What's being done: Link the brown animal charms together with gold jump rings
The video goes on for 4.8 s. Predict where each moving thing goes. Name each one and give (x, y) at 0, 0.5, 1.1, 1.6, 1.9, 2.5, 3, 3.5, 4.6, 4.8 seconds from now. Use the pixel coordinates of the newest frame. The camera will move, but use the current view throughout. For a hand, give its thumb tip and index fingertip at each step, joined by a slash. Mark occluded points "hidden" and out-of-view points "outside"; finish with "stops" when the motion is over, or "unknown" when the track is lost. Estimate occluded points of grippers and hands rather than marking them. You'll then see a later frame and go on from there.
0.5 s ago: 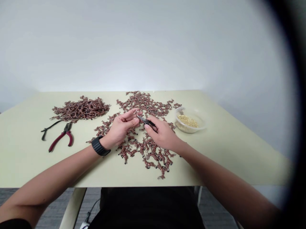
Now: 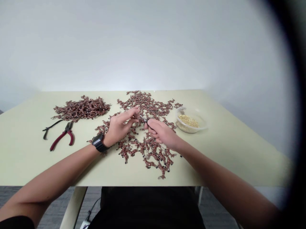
black-handled pliers: (148, 123) (148, 122) (145, 123) (151, 121) (155, 121) (154, 131) stops
left hand: (136, 121)/(140, 110) (138, 119)/(140, 109) (140, 123)/(139, 109) (118, 106)/(117, 94) (117, 108)/(118, 98) (130, 119)/(134, 115) (133, 122)/(135, 121) (129, 122)/(130, 122) (131, 125)/(131, 126) (130, 122)/(130, 124)
right hand: (148, 122)/(148, 130) (147, 126)/(146, 126) (146, 124)/(147, 132) (149, 123)/(152, 119) (151, 123)/(155, 118) (161, 111)/(160, 109) (180, 118)/(180, 119) (183, 116)/(179, 115) (183, 118)/(180, 119) (181, 116)/(180, 116)

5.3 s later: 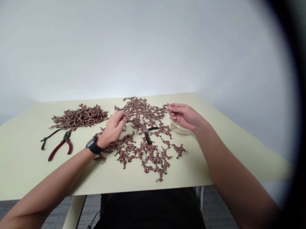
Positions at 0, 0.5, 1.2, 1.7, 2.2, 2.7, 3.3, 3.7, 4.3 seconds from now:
brown animal charm: (125, 118) (140, 131) (140, 132) (140, 130) hidden hidden (146, 123) (145, 123) (142, 119)
left hand: (125, 119)/(129, 119) (140, 135)/(142, 130) (138, 134)/(141, 130) (139, 133)/(141, 131) (172, 119)/(173, 120) (162, 113)/(163, 108) (148, 124)/(150, 122) (148, 124)/(150, 121) (136, 115)/(143, 117)
right hand: (170, 110)/(169, 110) (143, 130)/(142, 131) (143, 130)/(143, 132) (147, 124)/(147, 127) (185, 98)/(189, 103) (166, 107)/(172, 112) (151, 120)/(156, 124) (151, 122)/(149, 123) (149, 122)/(150, 125)

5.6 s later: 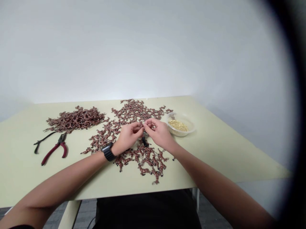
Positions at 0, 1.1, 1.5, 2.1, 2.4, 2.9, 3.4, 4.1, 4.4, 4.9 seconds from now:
left hand: (145, 129)/(145, 131) (143, 131)/(141, 132) (144, 128)/(146, 130) (145, 129)/(146, 129) (145, 130)/(146, 127) (145, 128)/(146, 128) (145, 129)/(147, 128) (144, 128)/(146, 123) (145, 128)/(147, 126) (145, 128)/(148, 126)

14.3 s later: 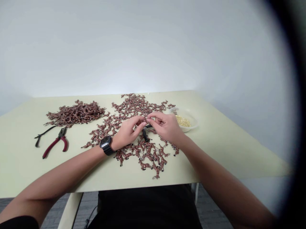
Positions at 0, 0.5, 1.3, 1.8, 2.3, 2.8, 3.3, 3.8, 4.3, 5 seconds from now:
brown animal charm: (144, 120) (145, 120) (145, 121) (144, 121) (143, 119) (146, 122) (142, 122) (145, 125) (143, 122) (145, 127)
left hand: (146, 124)/(146, 122) (144, 127)/(146, 120) (144, 127)/(146, 121) (145, 126)/(146, 121) (143, 124)/(144, 118) (145, 129)/(148, 123) (146, 125)/(143, 125) (148, 129)/(145, 129) (143, 125)/(145, 125) (147, 128)/(149, 127)
right hand: (149, 121)/(148, 121) (148, 122)/(148, 124) (147, 123)/(148, 125) (148, 121)/(148, 123) (149, 121)/(148, 120) (148, 124)/(149, 127) (178, 120)/(179, 121) (179, 118)/(175, 115) (175, 113)/(176, 110) (149, 126)/(151, 125)

